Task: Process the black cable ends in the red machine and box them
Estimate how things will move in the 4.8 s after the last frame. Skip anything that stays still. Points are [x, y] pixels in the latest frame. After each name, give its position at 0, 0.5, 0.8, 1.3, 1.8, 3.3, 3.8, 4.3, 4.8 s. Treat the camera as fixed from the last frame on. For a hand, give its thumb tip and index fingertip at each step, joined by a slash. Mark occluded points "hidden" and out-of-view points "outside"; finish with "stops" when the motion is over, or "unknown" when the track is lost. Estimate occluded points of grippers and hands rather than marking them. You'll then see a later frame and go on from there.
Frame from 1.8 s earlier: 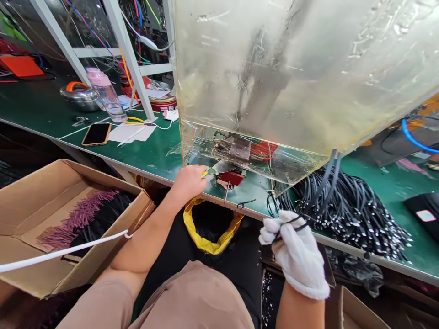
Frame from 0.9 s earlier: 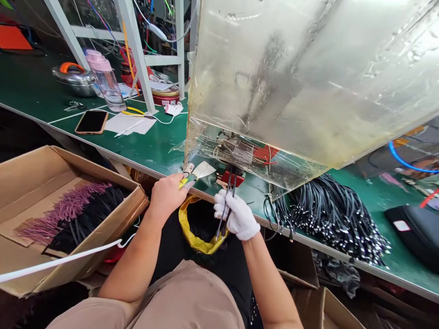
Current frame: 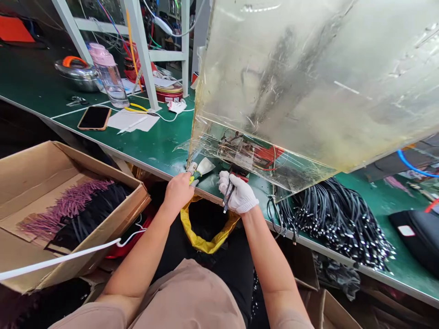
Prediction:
bunch of black cables with pink inner wires: [229, 189] [226, 189] [226, 189] [226, 189] [229, 182] [170, 200] [163, 202] [187, 218] [209, 242]
pair of black cables: hidden hidden hidden hidden [326, 205] [232, 201] [234, 198] [235, 190] [233, 188]
left hand: [187, 185]/[193, 178] [240, 215]/[250, 211] [241, 218]/[242, 222] [214, 214]/[222, 214] [229, 196]/[232, 195] [166, 223]/[163, 251] [155, 229]/[151, 265] [190, 244]/[180, 273] [202, 264]/[196, 280]
right hand: [227, 174]/[225, 171] [310, 201]/[306, 197] [310, 201]/[311, 197] [295, 185]/[294, 186] [338, 187]/[338, 190] [233, 181]/[233, 184] [233, 177]/[234, 180] [232, 197]/[216, 209] [221, 207]/[221, 212]

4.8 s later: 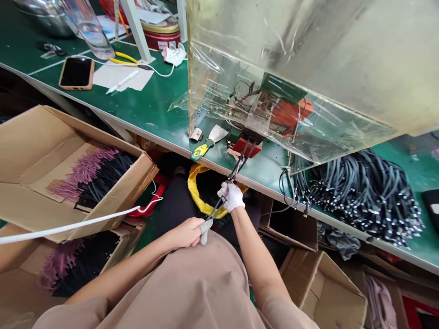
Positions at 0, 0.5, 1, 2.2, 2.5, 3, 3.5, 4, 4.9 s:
bunch of black cables with pink inner wires: [215, 210] [189, 200] [176, 167] [225, 146] [239, 152] [160, 187] [127, 170] [113, 171] [197, 201]
pair of black cables: [241, 159] [241, 159] [241, 159] [240, 159] [246, 159] [209, 181] [180, 165] [179, 166] [211, 200]
pair of black cables: hidden hidden hidden hidden [361, 192] [315, 158] [241, 176] [241, 167] [241, 158]
left hand: [208, 228]/[202, 241] [183, 230]/[177, 254] [196, 196]/[198, 182] [251, 156]/[240, 156] [258, 173]/[247, 184] [214, 211]/[211, 234] [184, 184]/[186, 213] [178, 194]/[180, 219] [213, 221]/[202, 242]
right hand: [228, 178]/[228, 183] [233, 179]/[233, 182] [295, 183]/[297, 181] unknown

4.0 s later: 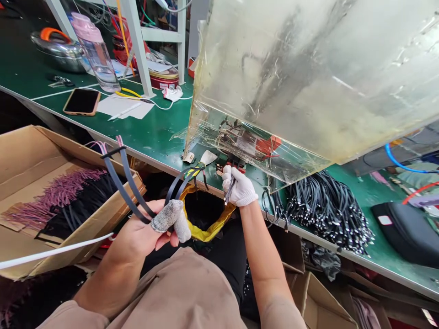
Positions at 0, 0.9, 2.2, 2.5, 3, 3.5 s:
bunch of black cables with pink inner wires: [130, 189] [189, 220] [160, 207] [176, 205] [182, 196] [209, 171]
pair of black cables: [177, 186] [201, 219] [176, 193] [182, 193] [188, 189] hidden
left hand: [183, 208]/[179, 233] [205, 238]/[193, 263] [191, 219]/[194, 210] [197, 215]/[201, 207] [211, 214]/[210, 211] [234, 178]/[225, 180]
right hand: [230, 169]/[229, 165] [218, 202]/[201, 209] [243, 206]/[242, 205] [295, 190]/[298, 186] [281, 181]/[288, 179] [327, 175]/[326, 174]

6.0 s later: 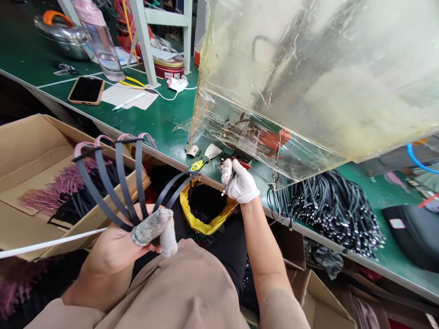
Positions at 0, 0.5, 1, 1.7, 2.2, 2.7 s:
bunch of black cables with pink inner wires: hidden [191, 219] [183, 218] [185, 189] [179, 176] [225, 165]
pair of black cables: [228, 181] [230, 173] stops
right hand: [233, 161]/[229, 161] [217, 191]/[212, 197] unknown

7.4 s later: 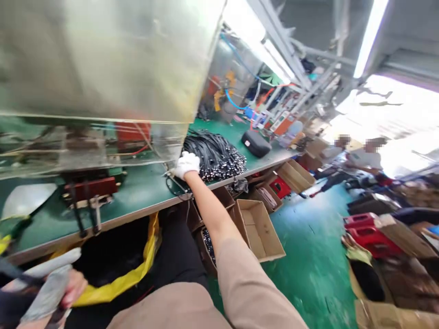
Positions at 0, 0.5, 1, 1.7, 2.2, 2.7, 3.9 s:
bunch of black cables with pink inner wires: hidden hidden [5, 236] [87, 202] [18, 277] hidden outside
pair of black cables: [84, 210] [84, 210] [105, 210] [118, 194] hidden hidden hidden
pair of black cables: hidden hidden [193, 158] [203, 172] [183, 164] [102, 232] [104, 221]

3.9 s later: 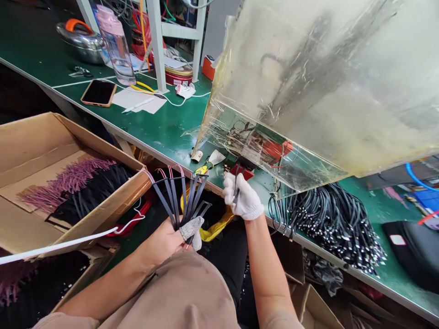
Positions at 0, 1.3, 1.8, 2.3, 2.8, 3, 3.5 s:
bunch of black cables with pink inner wires: [181, 201] [171, 202] [177, 197] [186, 189] [225, 168] [229, 174] [203, 189]
pair of black cables: [235, 192] [233, 180] [233, 180] [233, 180] [234, 179] [236, 179] hidden
pair of black cables: hidden hidden hidden hidden [333, 218] [326, 226] [317, 212]
left hand: [207, 221]/[195, 245] [191, 225]/[186, 241] [201, 215]/[198, 216] [212, 204]/[207, 209] [243, 185]/[232, 185] [243, 193]/[235, 195] [219, 211]/[215, 221]
right hand: [235, 177]/[228, 179] [228, 211]/[226, 210] [276, 205]/[275, 203] [297, 185]/[300, 187] [354, 198]/[353, 198] [344, 207]/[341, 201] [291, 219]/[286, 212]

